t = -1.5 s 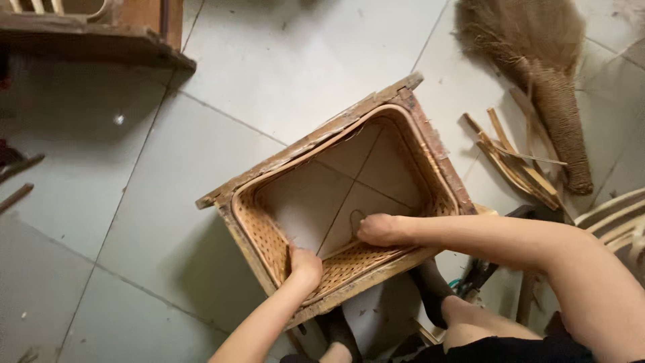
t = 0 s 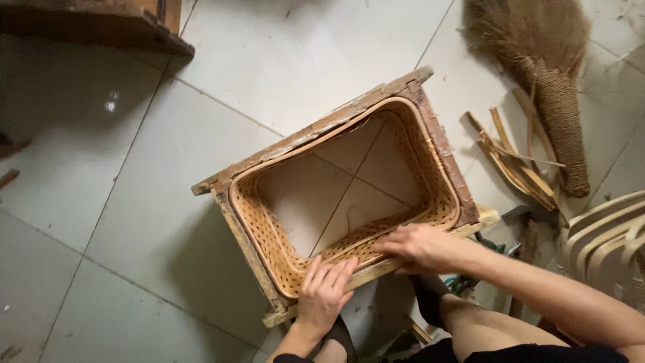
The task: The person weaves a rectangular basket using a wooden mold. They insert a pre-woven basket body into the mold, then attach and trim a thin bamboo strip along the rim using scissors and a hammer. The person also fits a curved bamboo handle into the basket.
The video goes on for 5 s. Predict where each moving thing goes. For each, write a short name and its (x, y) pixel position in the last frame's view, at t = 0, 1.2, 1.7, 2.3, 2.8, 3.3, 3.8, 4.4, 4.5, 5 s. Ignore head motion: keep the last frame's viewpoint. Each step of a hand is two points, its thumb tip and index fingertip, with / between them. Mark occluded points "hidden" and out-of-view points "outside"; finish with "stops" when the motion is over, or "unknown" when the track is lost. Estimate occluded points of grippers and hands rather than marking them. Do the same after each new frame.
wooden-handled knife with dark blade: (472, 279) (472, 279) (472, 279) (472, 279) (472, 279) (462, 292) (520, 285) (498, 286) (499, 283) (526, 270)
left hand: (354, 294)/(353, 255) (317, 133)/(291, 118) (323, 155)/(301, 123) (352, 258)/(350, 250) (362, 256)/(368, 240) (369, 272)/(367, 249) (381, 261)/(386, 235) (387, 251)/(393, 233) stops
right hand: (398, 274)/(375, 244) (357, 95)/(335, 87) (359, 136)/(339, 110) (372, 258)/(365, 247) (525, 228)/(522, 217) (475, 267)/(484, 269) (504, 263)/(508, 262) (455, 221)/(464, 220) (457, 220)/(464, 223) (469, 216)/(470, 232)

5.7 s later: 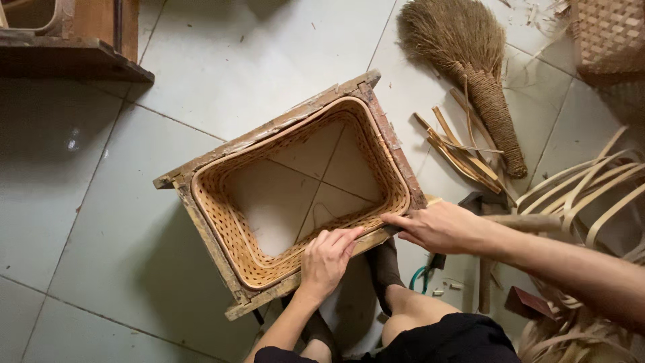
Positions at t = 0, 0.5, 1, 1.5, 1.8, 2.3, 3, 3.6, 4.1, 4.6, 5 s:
wooden-handled knife with dark blade: (476, 224) (466, 222) (413, 238) (404, 241) (408, 249) (358, 260) (353, 267) (271, 113) (261, 99) (452, 171) (443, 250)
left hand: (355, 243)/(360, 228) (354, 240)/(360, 228) (303, 279)/(296, 253) (304, 279)/(298, 252) (302, 278)/(298, 252) (273, 291)/(266, 268) (275, 286)/(267, 269) (202, 173)/(192, 171) (203, 181)/(195, 179) (312, 244)/(305, 222) (335, 272)/(331, 245)
right hand: (401, 239)/(381, 210) (407, 238)/(382, 211) (350, 260)/(327, 238) (348, 259)/(320, 237) (354, 262)/(325, 237) (312, 280)/(289, 257) (300, 286)/(280, 261) (233, 139)/(215, 131) (225, 144)/(235, 137) (430, 115)/(428, 115) (439, 208)/(438, 213)

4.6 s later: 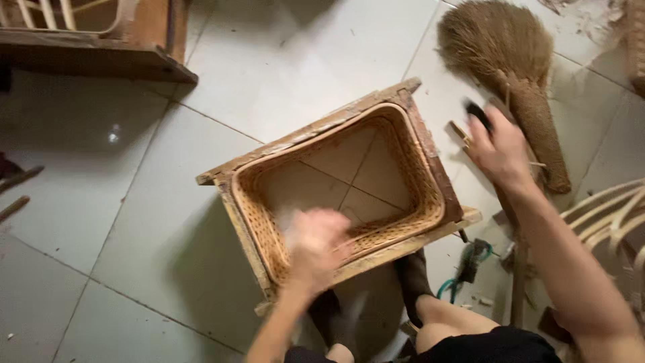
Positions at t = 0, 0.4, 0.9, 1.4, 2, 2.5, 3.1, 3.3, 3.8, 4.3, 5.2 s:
wooden-handled knife with dark blade: (498, 182) (477, 262) (434, 273) stops
green-handled scissors: (465, 270) (465, 270) (465, 270) (477, 285) (466, 270) (486, 266) (503, 228) (461, 239) (427, 214) (444, 230) (423, 230)
left hand: (347, 248)/(342, 226) (367, 277)/(365, 250) (355, 278)/(353, 254) (347, 258)/(357, 253) (360, 248)/(362, 237) (377, 247)/(376, 232) (433, 264)/(432, 211) (425, 256)/(420, 221) (397, 232)/(398, 222) (370, 246)/(378, 242) (355, 254)/(362, 245)
right hand: (474, 123)/(471, 123) (474, 219)/(472, 223) (466, 235)/(462, 234) (473, 280)/(470, 258) (467, 285)/(460, 260) (489, 280)/(497, 267) (480, 259)/(480, 250) (448, 266)/(443, 257) (412, 243)/(412, 212) (436, 252)/(431, 219) (428, 249)/(424, 225)

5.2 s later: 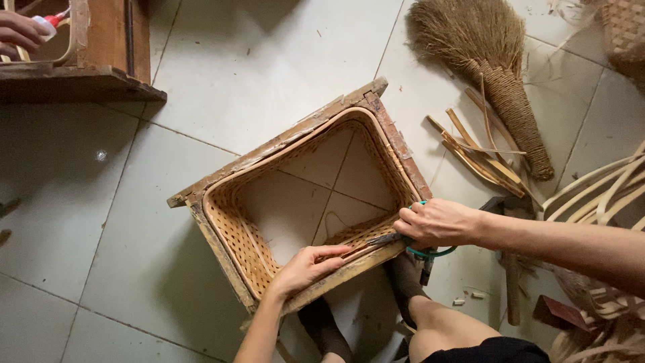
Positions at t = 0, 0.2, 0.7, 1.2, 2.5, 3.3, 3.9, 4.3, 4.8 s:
green-handled scissors: (399, 237) (399, 237) (391, 239) (379, 244) (384, 238) (379, 240) (370, 243) (360, 248) (356, 248)
left hand: (341, 260)/(349, 249) (341, 258)/(348, 249) (339, 257)/(347, 249) (339, 257)/(347, 249) (338, 253)/(345, 249) (321, 268)/(325, 262) (321, 266)/(324, 260) (305, 279)/(306, 267) (307, 277)/(307, 270)
right hand: (416, 247)/(410, 224) (414, 247)/(407, 222) (407, 250)/(400, 223) (391, 255)/(386, 228) (396, 251)/(390, 225) (390, 250)/(386, 227) (383, 254)/(376, 230) (371, 258)/(365, 234) (367, 258)/(363, 234)

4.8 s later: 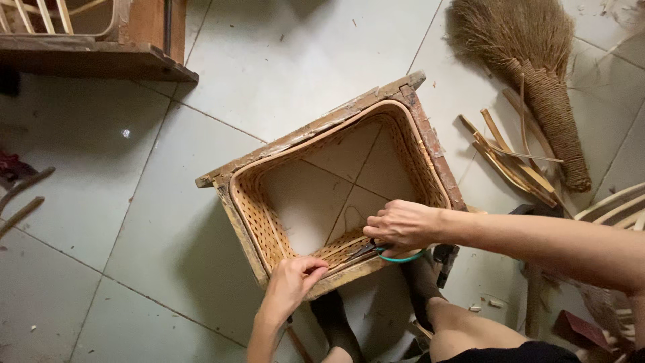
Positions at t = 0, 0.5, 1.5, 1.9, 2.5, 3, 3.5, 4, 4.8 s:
green-handled scissors: (376, 246) (368, 250) (357, 253) (359, 254) (494, 191) (452, 246) (458, 245) (466, 244) (466, 244)
left hand: (324, 271)/(325, 263) (322, 270)/(323, 263) (303, 254)/(306, 241) (292, 250)/(296, 236) (370, 276)/(366, 245) (357, 271)/(352, 248) (351, 255)/(350, 248) (351, 257)/(351, 250) (369, 272)/(356, 246)
right hand: (386, 257)/(384, 233) (378, 262)/(374, 237) (366, 265)/(360, 241) (363, 265)/(365, 241) (477, 182)/(473, 176) (466, 247)/(469, 244) (364, 255)/(362, 248) (372, 255)/(367, 246) (372, 254)/(367, 246)

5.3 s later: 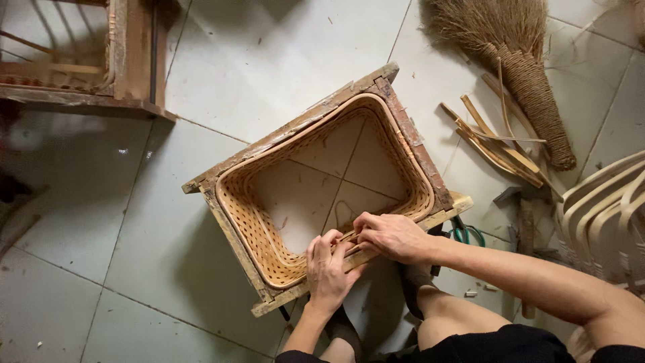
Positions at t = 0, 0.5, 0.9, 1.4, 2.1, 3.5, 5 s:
long curved bamboo strip: hidden hidden hidden hidden hidden (600, 130) (331, 56)
left hand: (362, 265)/(350, 245) (362, 265)/(350, 247) (364, 261)/(351, 246) (363, 269)/(352, 239) (333, 269)/(336, 245) (411, 233)/(414, 206) (316, 274)/(292, 252)
right hand: (362, 247)/(365, 242) (362, 253)/(367, 243) (362, 250)/(366, 244) (376, 257)/(367, 242) (382, 272)/(367, 252) (419, 237)/(446, 233) (338, 244)/(318, 240)

